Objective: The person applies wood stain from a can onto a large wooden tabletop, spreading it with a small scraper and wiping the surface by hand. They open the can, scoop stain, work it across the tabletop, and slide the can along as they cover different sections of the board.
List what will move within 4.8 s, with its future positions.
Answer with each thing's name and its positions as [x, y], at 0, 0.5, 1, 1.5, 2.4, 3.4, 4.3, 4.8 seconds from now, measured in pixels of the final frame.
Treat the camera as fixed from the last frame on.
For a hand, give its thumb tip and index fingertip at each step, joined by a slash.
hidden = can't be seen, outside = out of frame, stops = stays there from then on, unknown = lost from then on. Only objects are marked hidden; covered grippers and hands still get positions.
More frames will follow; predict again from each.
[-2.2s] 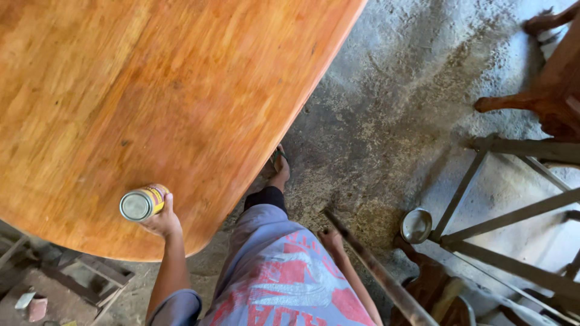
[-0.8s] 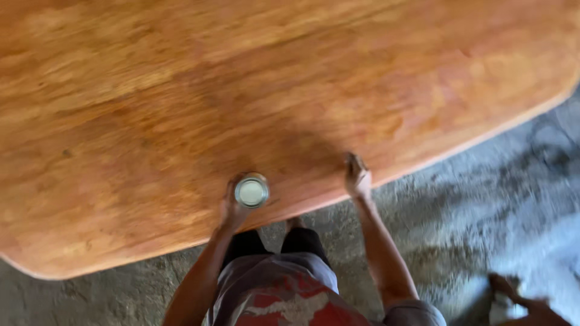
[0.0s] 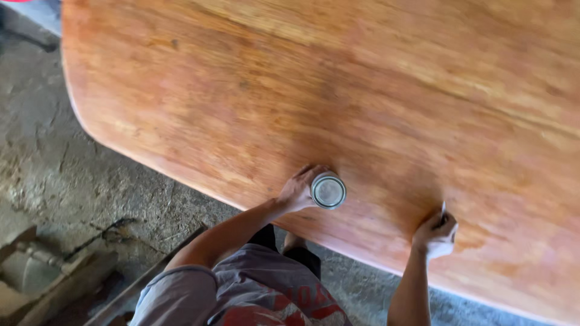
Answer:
small black-handled scraper knife: [442, 215] [449, 219] [454, 229] [455, 228] [450, 239] [431, 237] [449, 205] [493, 159]
left hand: [327, 201]/[330, 169] [265, 74]/[236, 48] [261, 80]/[239, 58] [261, 84]/[238, 59] [239, 94]/[226, 67] [224, 89]/[216, 62] [378, 112]/[390, 91] [371, 102]/[380, 91]
right hand: [443, 209]/[444, 212] [450, 216]/[450, 218] [455, 222]/[454, 227] [451, 212]/[453, 219] [449, 232]/[453, 235] [433, 235]/[440, 232] [452, 204]/[463, 195] [504, 153]/[506, 141]

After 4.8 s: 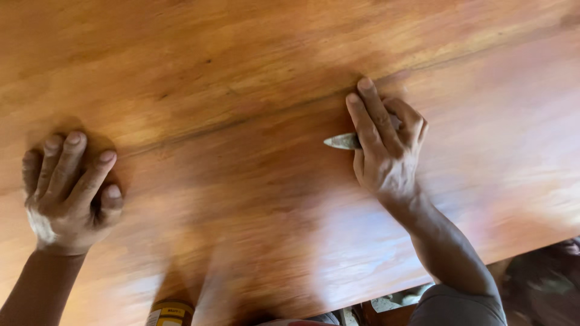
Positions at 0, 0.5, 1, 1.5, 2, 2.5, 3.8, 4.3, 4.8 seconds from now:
small black-handled scraper knife: [349, 141] [345, 162] [346, 155] [349, 160] [357, 147] [360, 130] [343, 307] hidden hidden
left hand: [111, 184]/[113, 148] [111, 185]/[114, 151] [110, 191]/[109, 152] [111, 190]/[112, 153] [117, 182]/[119, 150] [124, 166]/[125, 140] [132, 150]/[120, 143] unknown
right hand: [360, 120]/[354, 95] [366, 138]/[349, 117] [363, 127]/[351, 126] [355, 133]/[352, 132] [365, 133]/[357, 105] [364, 113]/[358, 94] [354, 301]/[347, 284] [278, 253]/[267, 244] [290, 261]/[282, 250]

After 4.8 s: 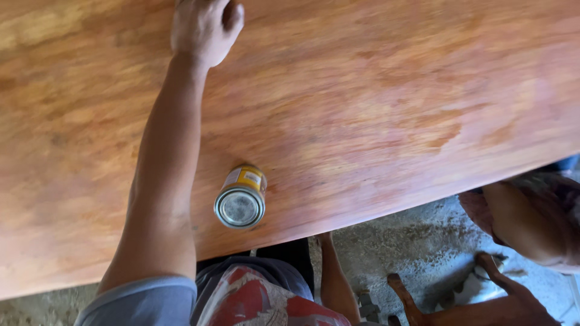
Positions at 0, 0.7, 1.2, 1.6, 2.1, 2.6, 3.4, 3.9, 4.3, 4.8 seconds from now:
small black-handled scraper knife: hidden [458, 197] [475, 66] [469, 69] [457, 73] [454, 77] outside outside outside outside
left hand: [238, 5]/outside [237, 7]/outside [237, 9]/outside [235, 10]/outside [226, 9]/outside outside [231, 7]/outside [234, 1]/outside [238, 5]/outside outside
right hand: [338, 203]/[328, 198] [461, 195]/[454, 189] [472, 66]/[480, 65] [467, 69]/[478, 68] [456, 75]/[469, 69] [457, 79]/[465, 64] outside outside outside outside

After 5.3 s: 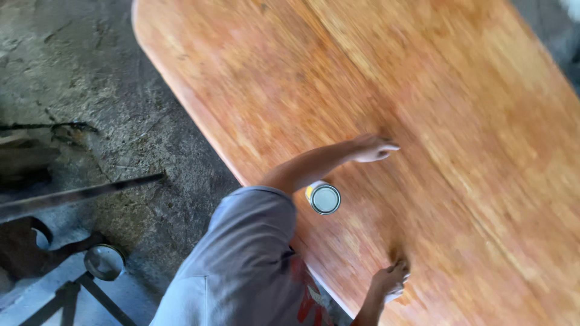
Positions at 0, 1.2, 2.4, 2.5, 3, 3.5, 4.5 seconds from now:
small black-handled scraper knife: [398, 263] [390, 271] hidden hidden [295, 318] [259, 317] [266, 311]
left hand: [397, 155]/[410, 147] [234, 199]/[218, 174] [190, 83]/[163, 66] [186, 84]/[165, 65] [160, 58]/[173, 64] [173, 74]/[180, 81] [155, 31]/[134, 20]
right hand: [395, 263]/[406, 259] [387, 270]/[395, 258] [311, 296]/[321, 291] [308, 297]/[317, 292] [299, 303]/[310, 297] [265, 305]/[274, 301] [267, 298]/[275, 292]

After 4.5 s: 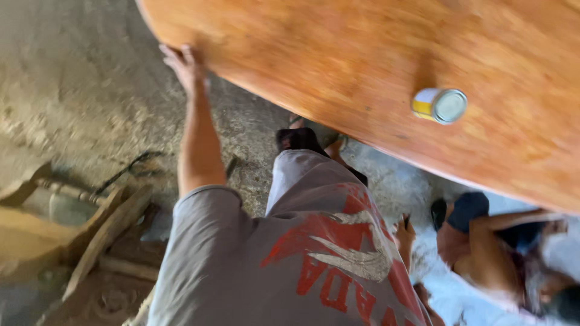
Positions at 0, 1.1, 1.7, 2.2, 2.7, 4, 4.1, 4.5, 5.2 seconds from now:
yellow can with metal lid: [440, 105] [440, 105] [440, 105] [440, 105] [440, 105] [440, 105] [440, 105] [440, 105] [464, 100]
small black-handled scraper knife: [405, 221] [398, 216] [393, 220] [445, 203] [504, 164] [495, 142] [496, 141] [501, 140] [456, 142]
left hand: [177, 24]/[145, 25] [301, 95]/[255, 89] [328, 124]/[294, 108] [365, 142]/[369, 144] [394, 153]/[397, 150] [363, 144]/[352, 120] [362, 145]/[351, 120] [366, 143]/[356, 117] [465, 140]/[448, 124]
right hand: [401, 211]/[403, 204] [396, 209]/[399, 202] [394, 213]/[397, 206] [450, 195]/[454, 188] [504, 160]/[502, 152] [499, 138]/[502, 135] [500, 138]/[501, 136] [506, 135]/[507, 135] [455, 146]/[481, 114]

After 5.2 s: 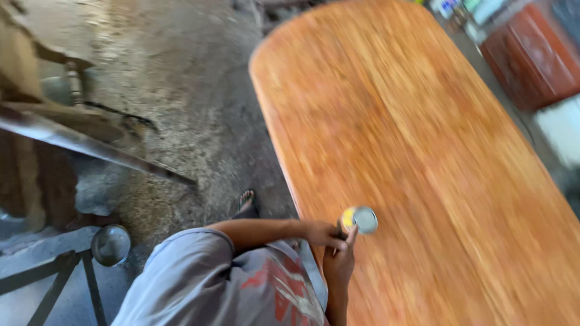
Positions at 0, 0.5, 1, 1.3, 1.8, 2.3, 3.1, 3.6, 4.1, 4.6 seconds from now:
yellow can with metal lid: [358, 221] [360, 218] [342, 189] [320, 113] [304, 55] [288, 55] [344, 12] [340, 23] [346, 13] [373, 15]
small black-handled scraper knife: [339, 244] [244, 188] [170, 145] [177, 130] [153, 110] [155, 15] outside outside outside outside
left hand: [345, 245]/[344, 239] [254, 157]/[253, 160] [181, 138]/[176, 148] [187, 126]/[181, 136] [166, 106]/[161, 115] [166, 15]/[161, 22] outside/[216, 3] outside outside outside
right hand: [336, 241]/[360, 228] [352, 214]/[385, 209] [336, 186]/[370, 187] [313, 119]/[340, 108] [295, 64]/[322, 48] [284, 64]/[314, 60] [335, 22]/[363, 21] [330, 31]/[352, 42] [335, 20]/[348, 28] [364, 14]/[379, 27]

